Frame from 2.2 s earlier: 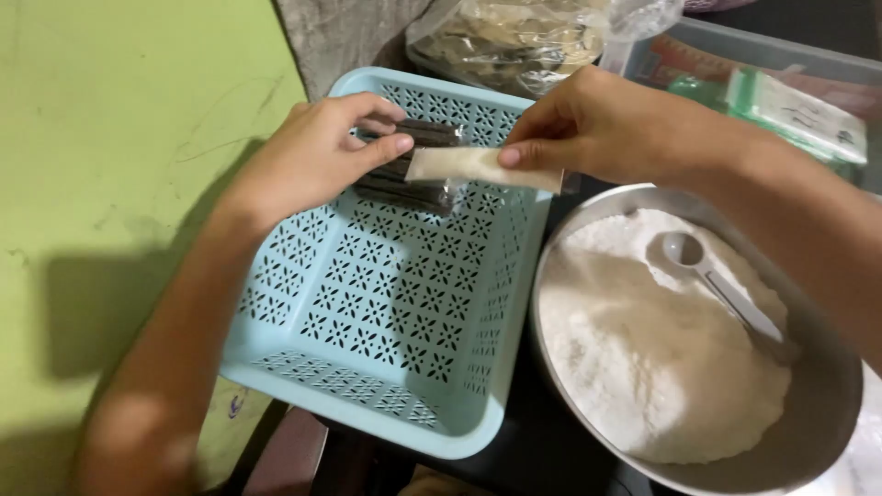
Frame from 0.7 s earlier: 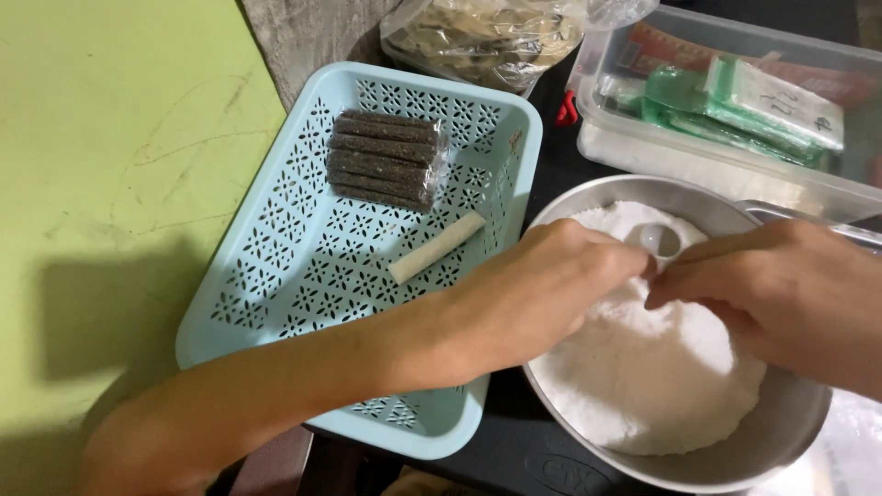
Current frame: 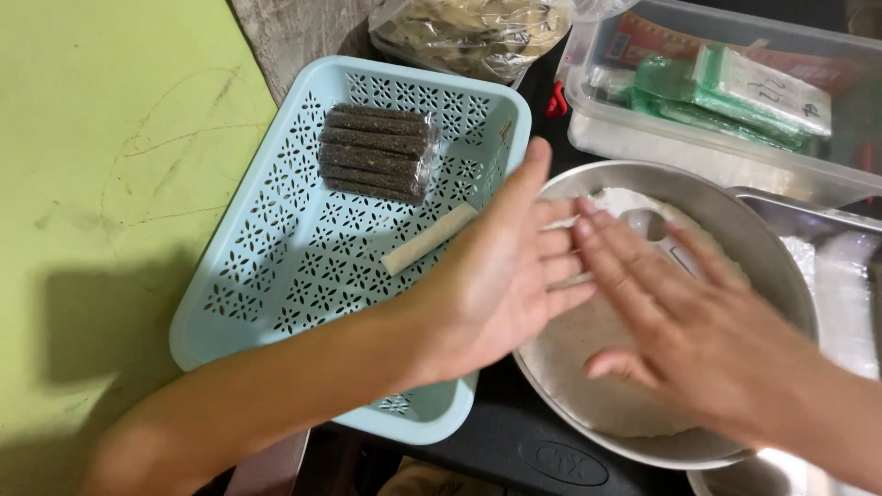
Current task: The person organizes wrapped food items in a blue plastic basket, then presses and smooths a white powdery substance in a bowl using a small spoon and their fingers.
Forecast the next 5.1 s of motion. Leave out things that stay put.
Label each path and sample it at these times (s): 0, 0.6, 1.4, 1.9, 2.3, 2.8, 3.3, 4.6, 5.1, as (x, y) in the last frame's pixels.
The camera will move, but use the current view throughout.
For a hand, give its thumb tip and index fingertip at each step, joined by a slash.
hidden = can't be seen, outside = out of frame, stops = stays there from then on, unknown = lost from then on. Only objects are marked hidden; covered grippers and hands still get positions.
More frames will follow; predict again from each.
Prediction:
dark wrapped stick packet: hidden hidden hidden hidden hidden hidden hidden (314, 316) (300, 337)
left hand: (540, 144)/(586, 203) (572, 168)/(644, 194) (538, 245)/(544, 217) (328, 166)/(344, 151) (343, 161)/(359, 143) (336, 174)/(350, 154) (336, 183)/(339, 172) (292, 299)/(306, 272) (301, 254)/(302, 238)
right hand: (583, 383)/(573, 235) (589, 412)/(573, 234) (621, 252)/(597, 236) (416, 167)/(413, 168) (400, 174)/(407, 159) (399, 176)/(404, 158) (399, 177)/(399, 157) (342, 326)/(342, 313) (317, 351)/(333, 326)

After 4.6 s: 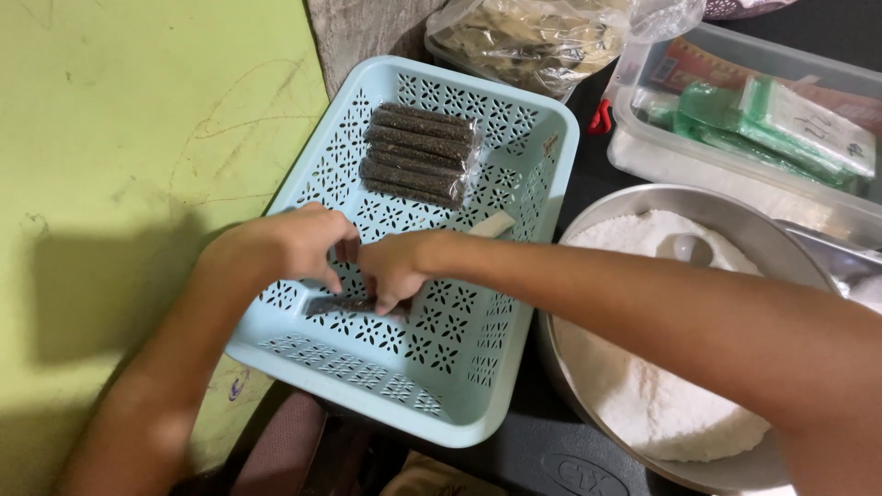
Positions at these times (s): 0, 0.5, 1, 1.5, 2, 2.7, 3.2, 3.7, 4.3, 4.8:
dark wrapped stick packet: (357, 309) (340, 328) (347, 331) stops
dark wrapped stick packet: hidden hidden hidden hidden hidden (426, 174) (419, 185) (414, 218) (415, 213) (408, 238)
left hand: (332, 290)/(345, 264) (344, 246)/(346, 231) (357, 234)/(361, 226) (389, 178)/(393, 171) (387, 188)/(383, 177) (419, 184)/(422, 175) (435, 140)/(423, 168) (423, 210)/(427, 166) (428, 230)/(440, 213) (423, 249)/(428, 238)
right hand: (377, 322)/(375, 308) (350, 344)/(364, 321) (363, 325)/(370, 317) (474, 173)/(474, 166) (432, 187)/(444, 167) (459, 173)/(450, 168) (463, 189)/(453, 176) (456, 203)/(438, 163) (456, 208)/(455, 202) (454, 214)/(456, 217)

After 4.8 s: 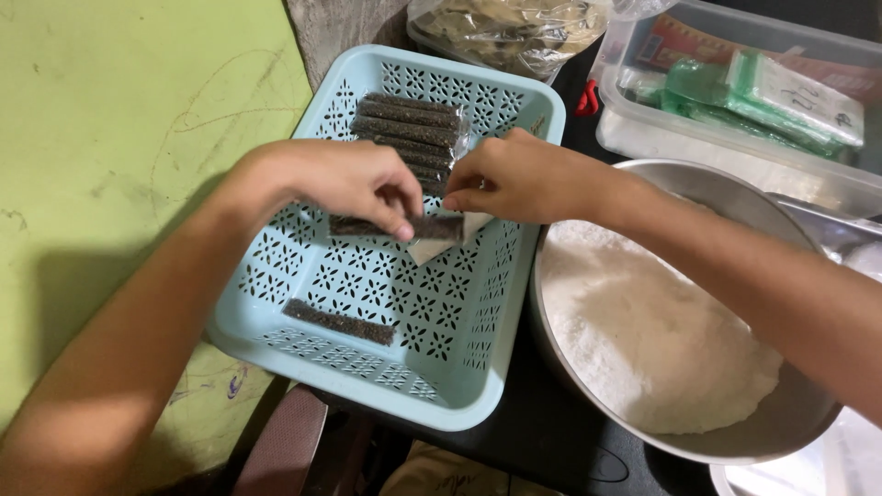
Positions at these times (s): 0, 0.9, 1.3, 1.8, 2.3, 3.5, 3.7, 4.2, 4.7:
dark wrapped stick packet: (395, 226) (351, 304) stops
dark wrapped stick packet: hidden hidden hidden hidden (404, 140) (367, 291) (368, 291) (353, 295) (353, 295)
left hand: (411, 237)/(418, 226) (349, 307)/(355, 304) (358, 270)/(372, 270) (362, 136)/(398, 127) (390, 154)/(396, 139) (338, 296)/(353, 285) (365, 292)/(372, 287) (384, 242)/(390, 242) (385, 200)/(391, 188)
right hand: (441, 200)/(444, 204) (530, 180)/(529, 185) stops

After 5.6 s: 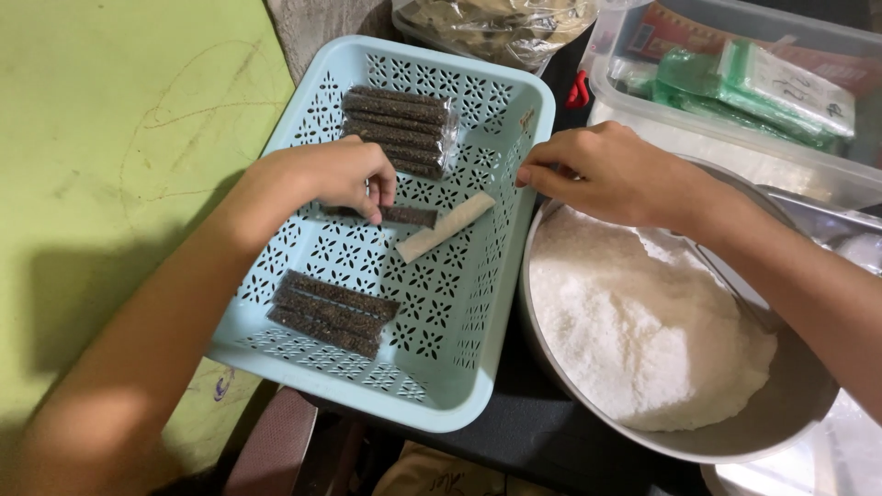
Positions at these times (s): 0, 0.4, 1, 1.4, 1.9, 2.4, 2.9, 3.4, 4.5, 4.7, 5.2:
dark wrapped stick packet: (380, 214) (345, 302) (322, 318) stops
dark wrapped stick packet: hidden hidden hidden hidden (393, 128) (392, 199) (333, 295) (328, 300) stops
pair of dark wrapped stick packets: hidden hidden hidden hidden hidden hidden (392, 157) (392, 157) (379, 199) (366, 219) (364, 247)
left hand: (376, 226)/(381, 208) (328, 309)/(344, 296) (312, 309)/(325, 301) (388, 155)/(397, 145) (381, 153)/(388, 143) (379, 211)/(386, 198) (310, 292)/(328, 284) (313, 291)/(327, 284) (373, 197)/(381, 189) (361, 221)/(370, 213) (384, 269)/(385, 229)

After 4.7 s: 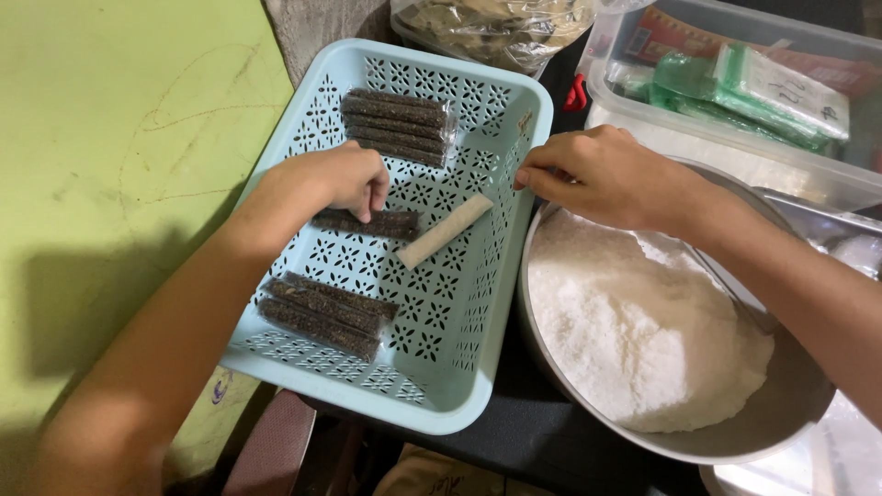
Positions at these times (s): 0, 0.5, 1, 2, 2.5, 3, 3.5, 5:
pair of dark wrapped stick packets: (365, 222) (362, 249) (366, 253) (346, 292) (345, 287) stops
dark wrapped stick packet: hidden hidden hidden hidden hidden hidden (399, 118) (324, 304)
left hand: (360, 223)/(369, 215) (383, 271)/(384, 231) (360, 269)/(379, 258) (332, 291)/(342, 289) (361, 281)/(356, 281) (373, 130)/(398, 122) (381, 121)/(390, 111) (313, 291)/(318, 281)

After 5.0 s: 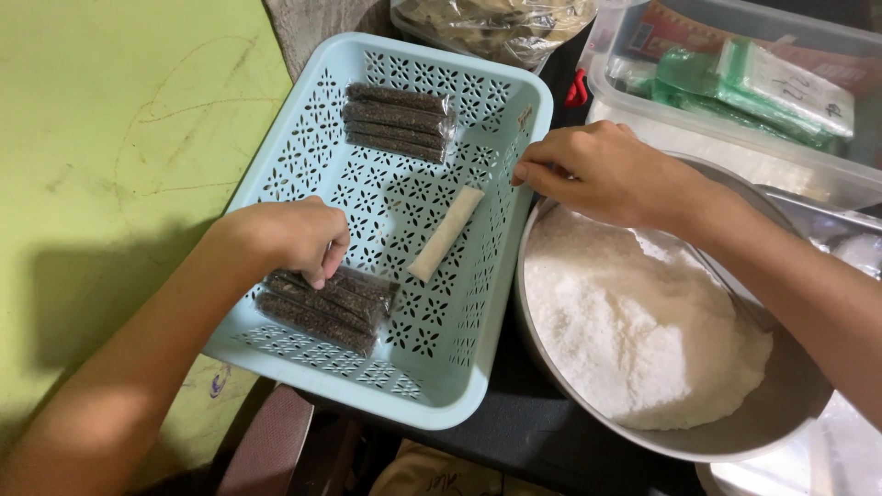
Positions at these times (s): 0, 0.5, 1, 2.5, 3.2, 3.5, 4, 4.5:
dark wrapped stick packet: hidden hidden hidden (397, 116) (398, 218) (363, 221) (351, 248) (348, 265)
left hand: (310, 287)/(316, 277) (354, 208)/(355, 208) (411, 157)/(418, 124) (380, 143)/(384, 129) (376, 234)/(392, 218) (349, 234)/(352, 217) (331, 255)/(342, 240) (343, 267)/(348, 260)
right hand: (517, 174)/(513, 177) (519, 175)/(518, 181) (491, 205)/(494, 203) (498, 198)/(503, 208) stops

